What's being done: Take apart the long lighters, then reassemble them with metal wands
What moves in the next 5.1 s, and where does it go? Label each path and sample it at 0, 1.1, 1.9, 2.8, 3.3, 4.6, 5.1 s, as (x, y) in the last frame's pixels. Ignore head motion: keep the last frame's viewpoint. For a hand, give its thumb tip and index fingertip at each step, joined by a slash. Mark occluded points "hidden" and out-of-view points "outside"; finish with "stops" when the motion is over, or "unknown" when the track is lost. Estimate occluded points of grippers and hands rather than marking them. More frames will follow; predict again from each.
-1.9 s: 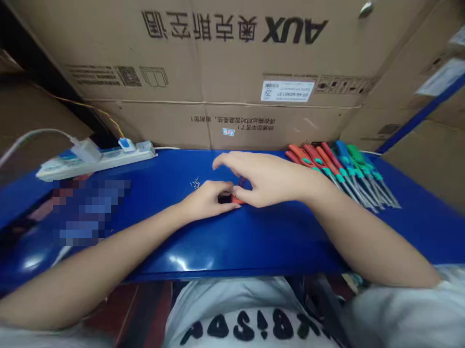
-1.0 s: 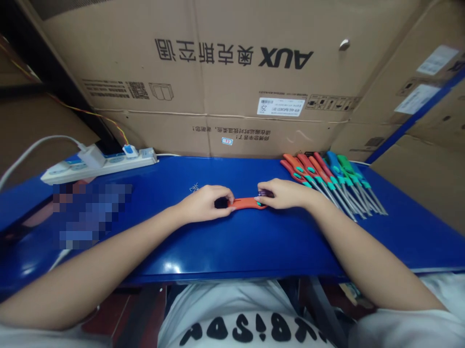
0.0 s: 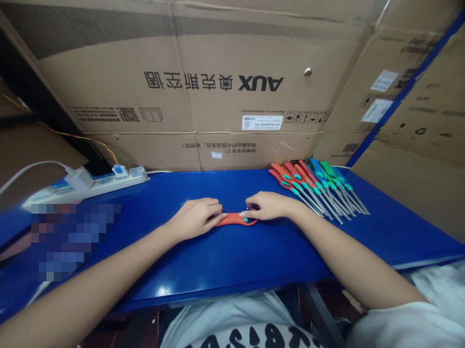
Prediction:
small screwdriver: (251, 207) hidden hidden (316, 156) (330, 163) hidden hidden
left hand: (225, 214)/(214, 220) (218, 218)/(214, 223) (187, 189)/(185, 194) (200, 198)/(202, 203) (201, 194)/(204, 195) (225, 227)/(230, 213) (226, 229)/(231, 223)
right hand: (240, 217)/(255, 215) (240, 218)/(254, 214) (242, 216)/(255, 214) (305, 154)/(310, 160) (322, 160)/(330, 164) unknown

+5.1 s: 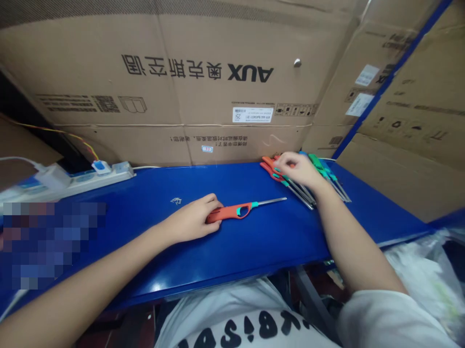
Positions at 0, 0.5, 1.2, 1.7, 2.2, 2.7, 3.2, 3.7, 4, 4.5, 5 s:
orange long lighter: (243, 210) (228, 217) (227, 248) (214, 239) (220, 207) (221, 175) (225, 162) stops
red long lighter: (277, 175) (277, 175) (277, 175) (277, 175) (277, 175) (275, 174) (241, 217) (221, 227) (226, 187) (222, 172) (225, 169)
orange long lighter: hidden hidden hidden hidden hidden hidden (271, 171) (271, 171) (271, 171) (259, 177) (244, 233)
left hand: (219, 222)/(224, 216) (230, 226)/(220, 225) (230, 265)/(212, 262) (226, 257)/(211, 255) (215, 217)/(216, 209) (215, 180)/(217, 176) (242, 226)/(234, 225) (217, 245)/(212, 236) (213, 193)/(217, 188) (213, 177)/(217, 164) (245, 240)/(237, 243)
right hand: (276, 164)/(279, 169) (230, 223)/(233, 220) (245, 254)/(255, 255) (248, 246)/(253, 248) (283, 180)/(287, 182) (282, 181)/(283, 183) (242, 221)/(246, 223) (259, 217)/(267, 228) (277, 181)/(281, 178) (268, 180)/(269, 183) (248, 241)/(258, 244)

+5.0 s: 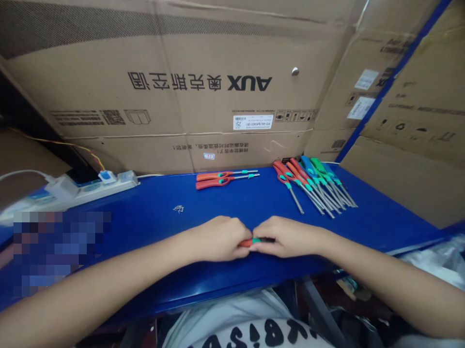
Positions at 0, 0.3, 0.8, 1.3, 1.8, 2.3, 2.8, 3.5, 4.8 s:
orange long lighter: (246, 244) (212, 259) (220, 198) (224, 180) stops
red long lighter: (283, 178) (283, 178) (283, 178) (285, 177) (255, 239) (241, 276) (223, 242) (226, 188) (224, 189)
red long lighter: hidden hidden hidden hidden (283, 177) (283, 177) (283, 177) (282, 178) (245, 251)
left hand: (247, 249)/(239, 252) (224, 270)/(206, 274) (220, 199)/(226, 198) (222, 179)/(226, 180) (259, 246)/(246, 244) (246, 292)/(225, 294) (240, 257)/(223, 263) (225, 193)/(228, 185) (243, 259)/(234, 263)
right hand: (250, 250)/(261, 253) (266, 267)/(282, 266) (286, 185)/(291, 184) (290, 185)/(292, 182) (256, 246)/(267, 246) (260, 288)/(273, 287) (262, 245)/(275, 252) (291, 186)/(291, 185) (253, 256)/(260, 254)

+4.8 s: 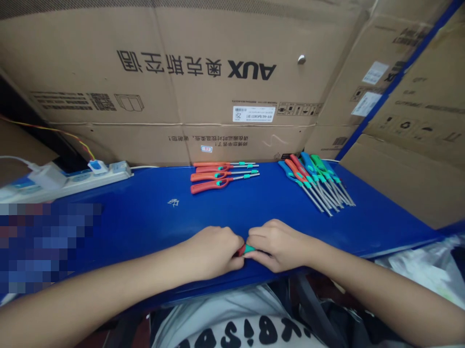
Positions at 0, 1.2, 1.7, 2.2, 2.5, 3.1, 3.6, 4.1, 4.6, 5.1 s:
red long lighter: (240, 250) (203, 250) (206, 240) (224, 224) (224, 185) (219, 168) (218, 169) (218, 169) hidden hidden
blue long lighter: (291, 174) (291, 174) (291, 174) (291, 174) (291, 174) (286, 182) (259, 232) (226, 255) (217, 174) (217, 173)
orange long lighter: hidden hidden hidden hidden hidden (293, 177) (293, 177) (293, 177) (293, 177) (281, 182)
left hand: (238, 257)/(229, 261) (211, 252)/(202, 259) (218, 241)/(203, 252) (226, 230)/(227, 224) (219, 194)/(219, 185) (215, 171)/(217, 164) (256, 237)/(252, 233) (230, 262)/(224, 262) (213, 182)/(214, 171) (217, 186)/(217, 170)
right hand: (248, 255)/(255, 251) (274, 252)/(283, 250) (272, 239)/(273, 240) (259, 225)/(263, 227) (278, 181)/(283, 184) (295, 192)/(294, 189) (264, 238)/(268, 237) (277, 252)/(284, 256) (299, 184)/(303, 182) (285, 187)/(287, 189)

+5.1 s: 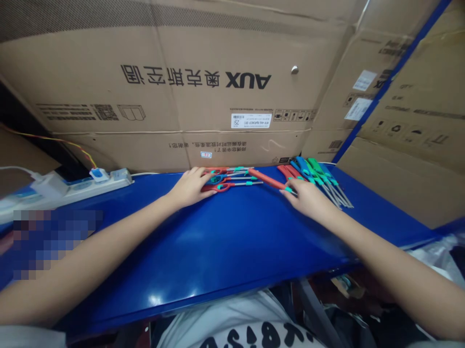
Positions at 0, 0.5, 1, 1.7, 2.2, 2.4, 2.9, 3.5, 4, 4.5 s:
orange long lighter: (280, 186) (252, 264) (226, 213) (224, 171) stops
red long lighter: hidden (293, 180) (293, 180) (273, 188) (255, 283) (208, 278) (229, 203) (228, 194) stops
blue long lighter: hidden hidden hidden hidden (306, 173) (306, 173) (306, 173) (287, 180) (247, 268) (218, 242)
left hand: (217, 191)/(217, 176) (244, 271)/(234, 272) (212, 218)/(217, 215) (229, 185)/(230, 171) (245, 289)/(234, 295) (219, 284)/(201, 299) (216, 209)/(221, 199) (226, 202)/(228, 181) (248, 282)/(233, 278) (218, 253)/(217, 245)
right hand: (284, 191)/(286, 192) (268, 272)/(276, 270) (282, 212)/(277, 205) (282, 195)/(283, 195) (268, 286)/(278, 287) (280, 277)/(288, 282) (298, 183)/(303, 183) (287, 190)/(291, 191) (264, 278)/(277, 279) (283, 235)/(292, 242)

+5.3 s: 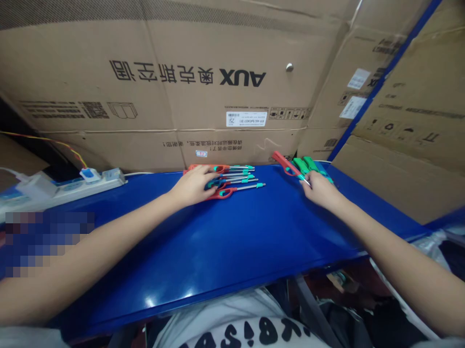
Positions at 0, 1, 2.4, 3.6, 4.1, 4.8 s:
red long lighter: (293, 170) (226, 254) (220, 175) stops
blue long lighter: (298, 174) (298, 174) (289, 173) (207, 257) (211, 178) (212, 174)
green long lighter: hidden (299, 173) (299, 173) (299, 173) (280, 196) (254, 228)
left hand: (218, 186)/(221, 177) (223, 253)/(215, 264) (218, 185)/(225, 173) (220, 266)/(210, 266) (209, 189)/(211, 183) (254, 233)/(258, 216)
right hand: (299, 182)/(298, 182) (261, 254)/(273, 254) (297, 182)/(296, 185) (275, 249)/(277, 248) unknown

